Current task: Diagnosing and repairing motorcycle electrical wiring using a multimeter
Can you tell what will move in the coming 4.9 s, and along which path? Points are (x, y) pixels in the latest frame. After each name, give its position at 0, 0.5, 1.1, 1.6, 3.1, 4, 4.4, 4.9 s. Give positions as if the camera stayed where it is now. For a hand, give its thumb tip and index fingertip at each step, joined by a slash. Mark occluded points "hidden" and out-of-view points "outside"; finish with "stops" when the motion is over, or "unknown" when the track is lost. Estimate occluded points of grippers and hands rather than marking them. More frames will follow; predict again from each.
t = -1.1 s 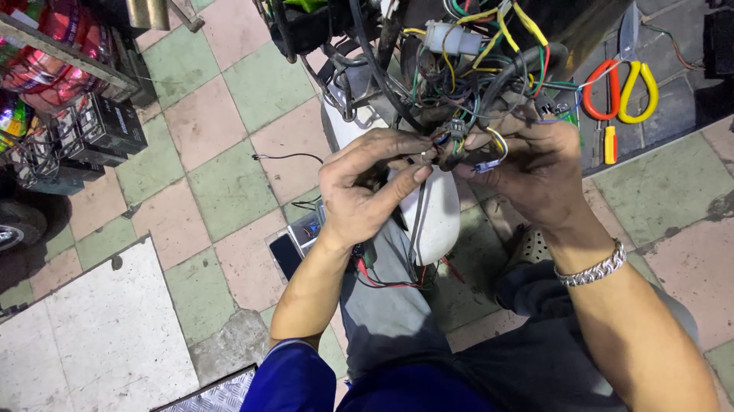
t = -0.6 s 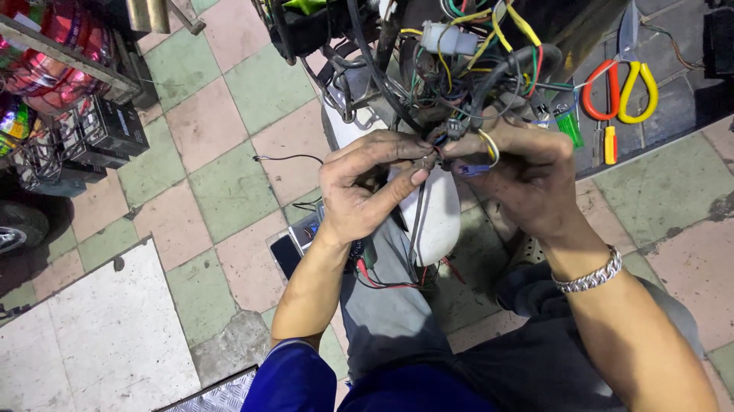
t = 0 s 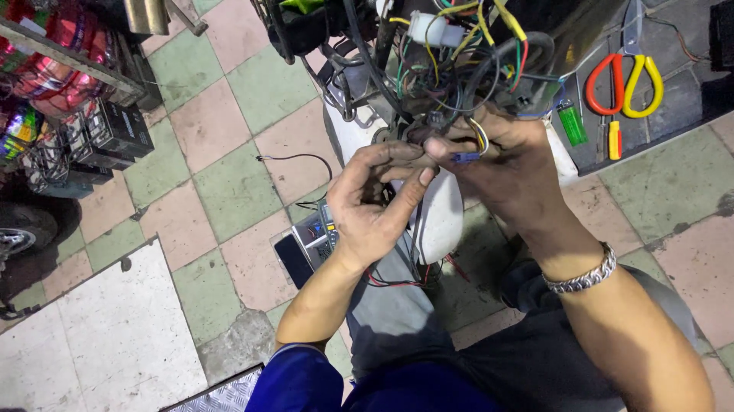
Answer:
multicolored motorcycle wiring harness with connectors: (450, 92) (449, 93) (448, 94) (449, 97) (466, 94) (468, 82) (462, 84) (464, 87)
left hand: (426, 176)/(404, 151) (421, 178)/(404, 159) (426, 176)/(412, 165) (423, 172)/(409, 162) (440, 155)/(425, 134) (438, 126)/(437, 114) (436, 128)/(438, 115) (441, 132)/(441, 118)
right hand: (435, 159)/(443, 154) (435, 156)/(446, 159) (426, 155)/(438, 161) (430, 154)/(447, 166) (452, 150)/(464, 156) (481, 154)/(493, 115) (471, 159)/(489, 125) (467, 159)/(483, 135)

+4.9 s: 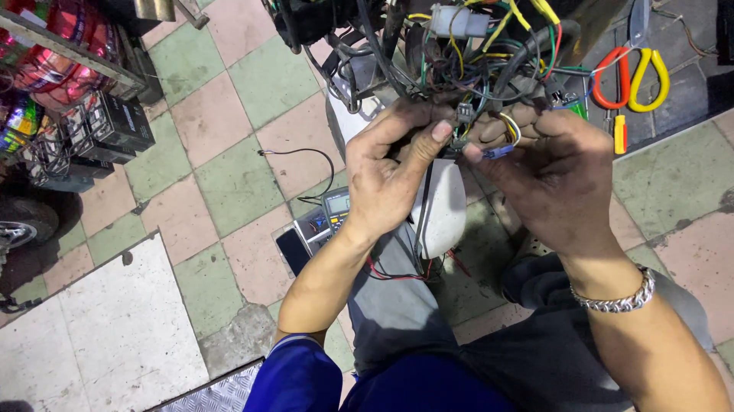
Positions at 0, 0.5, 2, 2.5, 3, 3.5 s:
left hand: (447, 132)/(446, 118) (450, 132)/(451, 118) (458, 127)/(451, 116) (464, 132)/(453, 124) (453, 133)/(450, 114) (457, 134)/(449, 120)
right hand: (473, 160)/(490, 135) (476, 162)/(498, 139) (473, 157)/(473, 139) (471, 151)/(473, 143) (473, 153)/(472, 143) (480, 150)/(479, 140)

